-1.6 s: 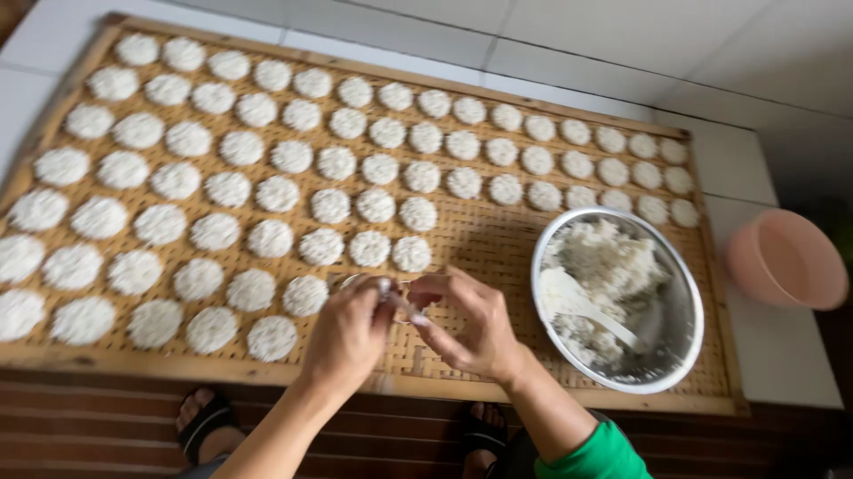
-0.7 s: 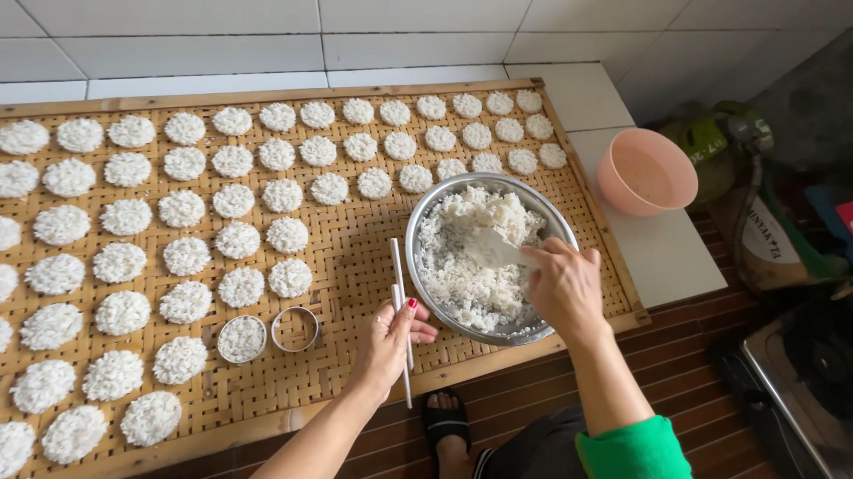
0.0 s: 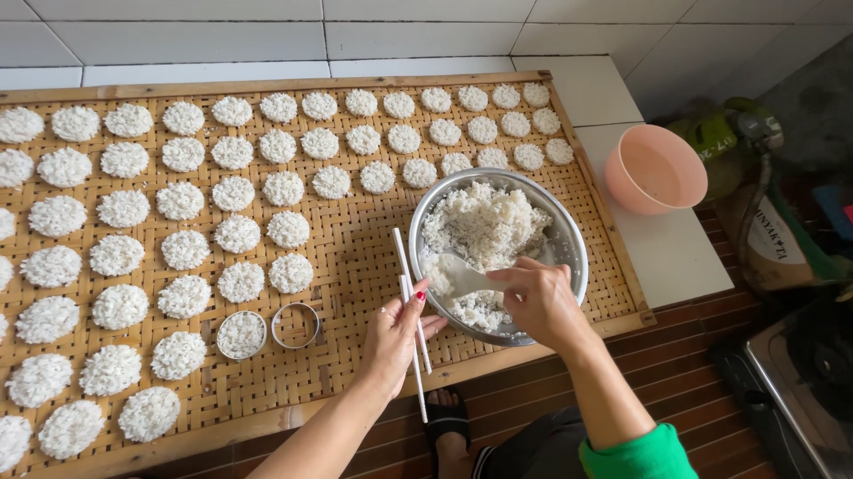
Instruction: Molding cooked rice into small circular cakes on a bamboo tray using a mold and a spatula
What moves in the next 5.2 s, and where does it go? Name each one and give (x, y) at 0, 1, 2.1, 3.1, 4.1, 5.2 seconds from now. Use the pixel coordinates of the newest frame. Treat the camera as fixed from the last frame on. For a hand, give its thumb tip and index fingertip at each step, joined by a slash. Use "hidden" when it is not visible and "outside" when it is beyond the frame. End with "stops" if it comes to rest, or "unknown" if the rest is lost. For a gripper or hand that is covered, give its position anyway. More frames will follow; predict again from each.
white rice spatula: (477, 278) (330, 303) (309, 303) (298, 305) (297, 305) (450, 279)
white chopstick: (413, 353) (171, 327) (188, 341) (200, 346) (196, 349) (264, 329)
white chopstick: (412, 298) (132, 316) (173, 336) (188, 339) (184, 341) (260, 315)
left hand: (421, 298)/(431, 281) (162, 307)/(179, 302) (200, 323)/(220, 316) (214, 326)/(234, 318) (215, 329)/(236, 321) (279, 311)/(285, 309)
right hand: (513, 293)/(490, 279) (372, 310)/(352, 291) (344, 303)/(325, 294) (335, 305)/(322, 301) (333, 310)/(324, 306) (280, 333)/(262, 291)

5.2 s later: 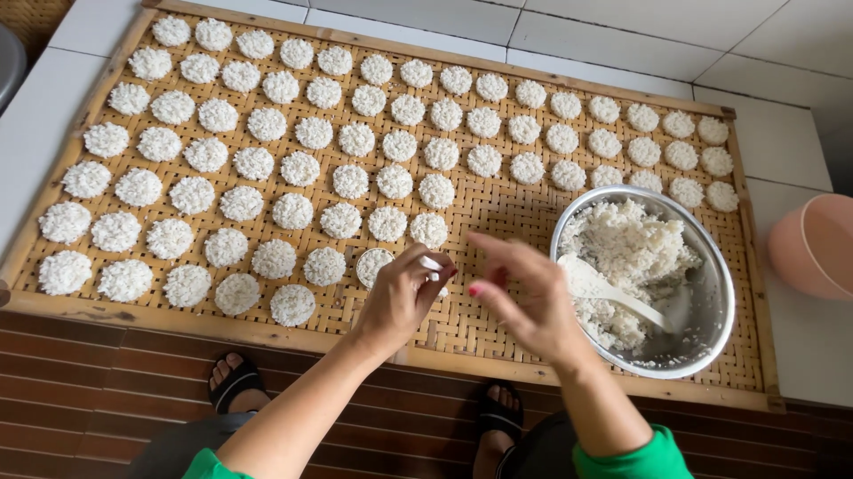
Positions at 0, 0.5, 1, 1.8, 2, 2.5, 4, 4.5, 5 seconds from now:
white chopstick: (432, 277) (417, 280) (417, 291) (389, 273) (386, 271) stops
white chopstick: (432, 263) (494, 246) (490, 254) (483, 249) (489, 247) (482, 248) (481, 254) (475, 253) (470, 257)
left hand: (449, 266)/(453, 265) (427, 274)/(441, 272) (426, 284)/(440, 293) (396, 264)/(413, 276) (391, 261)/(409, 276) (384, 260)/(402, 274) (380, 259)/(397, 272) (383, 259)/(398, 275) (387, 260)/(401, 275)
right hand: (470, 282)/(465, 241) (509, 229)/(500, 230) (510, 233)/(500, 241) (498, 236)/(490, 241) (517, 230)/(506, 232) (511, 231)/(497, 238) (514, 233)/(499, 241) (501, 235)/(488, 241) (492, 239)/(479, 247)

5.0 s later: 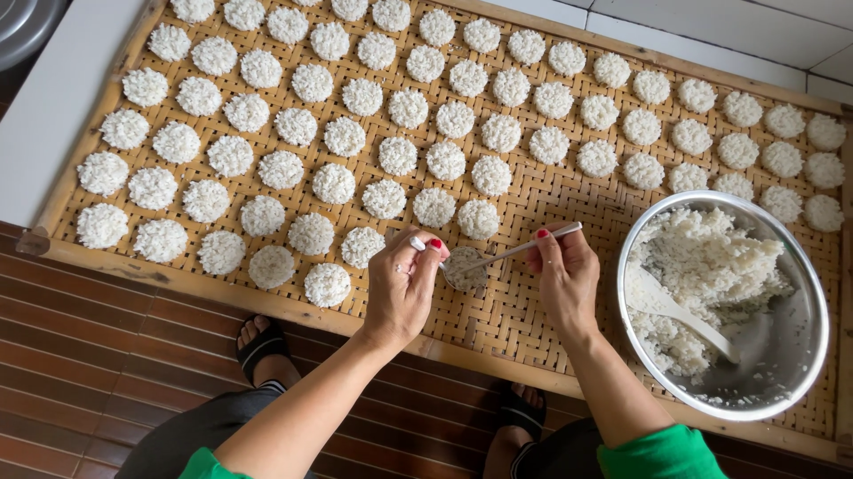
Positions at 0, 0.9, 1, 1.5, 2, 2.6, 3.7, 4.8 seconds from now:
white chopstick: (425, 251) (432, 253) (431, 253) (444, 260) (442, 258) (438, 256) (435, 251) (422, 242)
white chopstick: (520, 247) (525, 248) (541, 245) (543, 247) (535, 251) (543, 246) (537, 241) (534, 235)
left hand: (435, 242)/(447, 260) (441, 244)/(453, 263) (442, 245)/(454, 264) (454, 251)/(465, 271) (454, 248)/(463, 269) (447, 245)/(459, 266) (445, 240)/(456, 260) (423, 230)/(443, 248)
right hand: (547, 231)/(532, 238) (554, 228)/(539, 236) (572, 225)/(555, 230) (578, 222)/(561, 227) (569, 227)/(552, 234) (580, 224)/(564, 232) (573, 225)/(556, 232) (576, 218)/(558, 224)

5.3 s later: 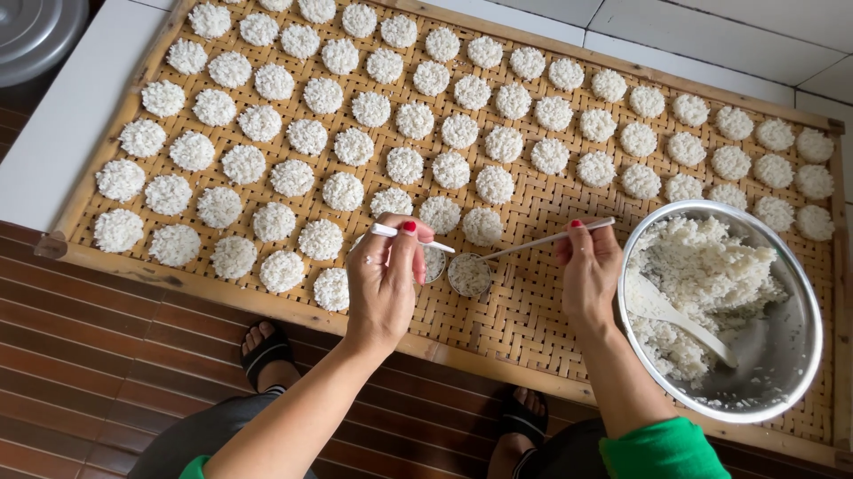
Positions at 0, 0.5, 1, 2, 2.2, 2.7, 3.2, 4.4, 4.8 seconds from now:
white chopstick: (544, 241) (536, 241) (523, 243) (537, 240) (538, 241) (547, 241) stops
left hand: (409, 226)/(432, 241) (405, 222)/(432, 229) (404, 221)/(432, 233) (413, 220)/(440, 233) (415, 221)/(440, 234) (415, 219)/(442, 232) (417, 218)/(442, 233) (417, 219)/(442, 232) (401, 211)/(429, 222)
right hand: (583, 223)/(565, 227) (573, 224)/(556, 230) (556, 225)/(540, 232) (577, 221)/(561, 226) (572, 224)/(557, 229) (578, 220)/(562, 226) (577, 223)/(559, 230) (586, 221)/(570, 228) (579, 220)/(562, 228)

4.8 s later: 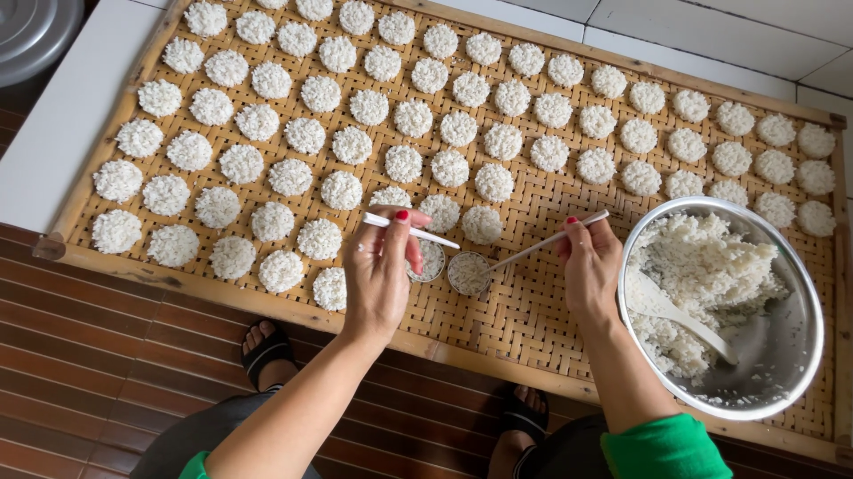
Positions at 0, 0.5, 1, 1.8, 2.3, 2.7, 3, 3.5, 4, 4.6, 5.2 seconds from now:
white rice spatula: (672, 311) (672, 311) (672, 311) (672, 311) (672, 311) (672, 311) (672, 311) (672, 311) (662, 301) (730, 308) (698, 285)
white chopstick: (412, 232) (357, 212) (404, 285) (352, 221) (339, 222) (333, 221) (335, 220) (356, 222) (452, 253) (583, 330) (595, 339)
white chopstick: (545, 242) (551, 236) (444, 237) (375, 171) (356, 162) (343, 153) (346, 149) (372, 155) (470, 221) (597, 297) (595, 302)
metal ring mold: (424, 261) (424, 261) (423, 259) (421, 256) (425, 256) (433, 254) (410, 299) (401, 297) stops
left hand: (400, 212)/(428, 223) (340, 190)/(374, 195) (429, 265)/(425, 275) (376, 211)/(372, 234) (361, 207)/(361, 228) (350, 202)/(353, 221) (351, 201)/(355, 218) (373, 203)/(374, 221) (480, 237)/(467, 254) (608, 308)/(601, 316) (612, 313)/(614, 321)
right hand: (578, 219)/(562, 227) (587, 210)/(571, 216) (492, 212)/(465, 212) (418, 279)/(422, 232) (415, 277)/(429, 233) (423, 275)/(429, 230) (418, 322)/(396, 276) (469, 247)/(467, 218) (678, 323)/(682, 301) (770, 347)/(750, 323) (725, 303)/(707, 295)

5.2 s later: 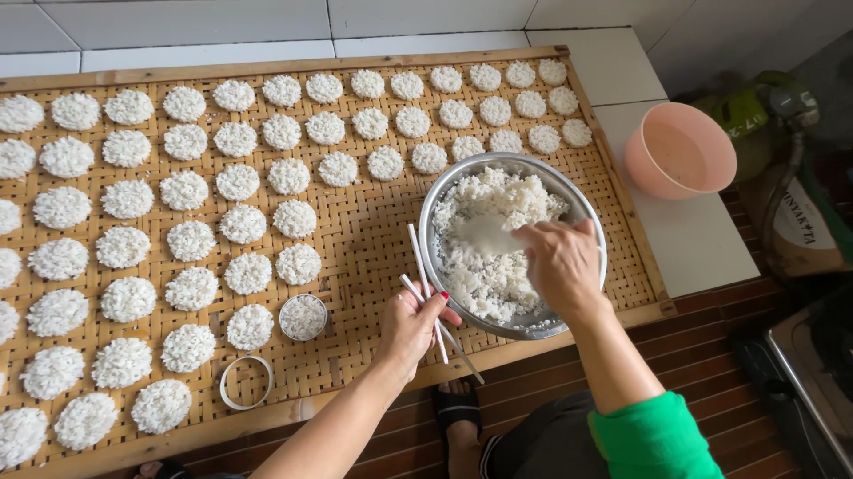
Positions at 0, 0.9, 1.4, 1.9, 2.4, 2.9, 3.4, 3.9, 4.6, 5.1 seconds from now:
white rice spatula: (501, 238) (476, 259) (495, 279) (484, 258) (229, 372) (166, 394) (157, 390) (148, 390) (142, 395) (151, 398)
white chopstick: (441, 327) (437, 325) (436, 322) (342, 283) (69, 393) (97, 416) (142, 414) (134, 411) (132, 425) (143, 421)
white chopstick: (428, 293) (424, 293) (422, 290) (322, 258) outside (58, 398) (137, 382) (111, 387) (126, 392) (139, 387)
left hand: (445, 297)/(450, 302) (439, 297)/(445, 296) (441, 293)/(444, 297) (334, 258)/(359, 278) (11, 369)/(85, 381) (98, 396)/(127, 397) (166, 388)/(176, 397) (145, 391)/(160, 399) (164, 391)/(165, 400) (169, 390)/(178, 398)
right hand: (529, 241)/(515, 241) (502, 265)/(494, 266) (524, 289)/(516, 277) (518, 268)/(514, 248) (327, 343)/(305, 327) (285, 348)/(270, 341) (284, 343)/(270, 341) (282, 338)/(270, 337) (280, 347)/(262, 343) (281, 347)/(271, 341)

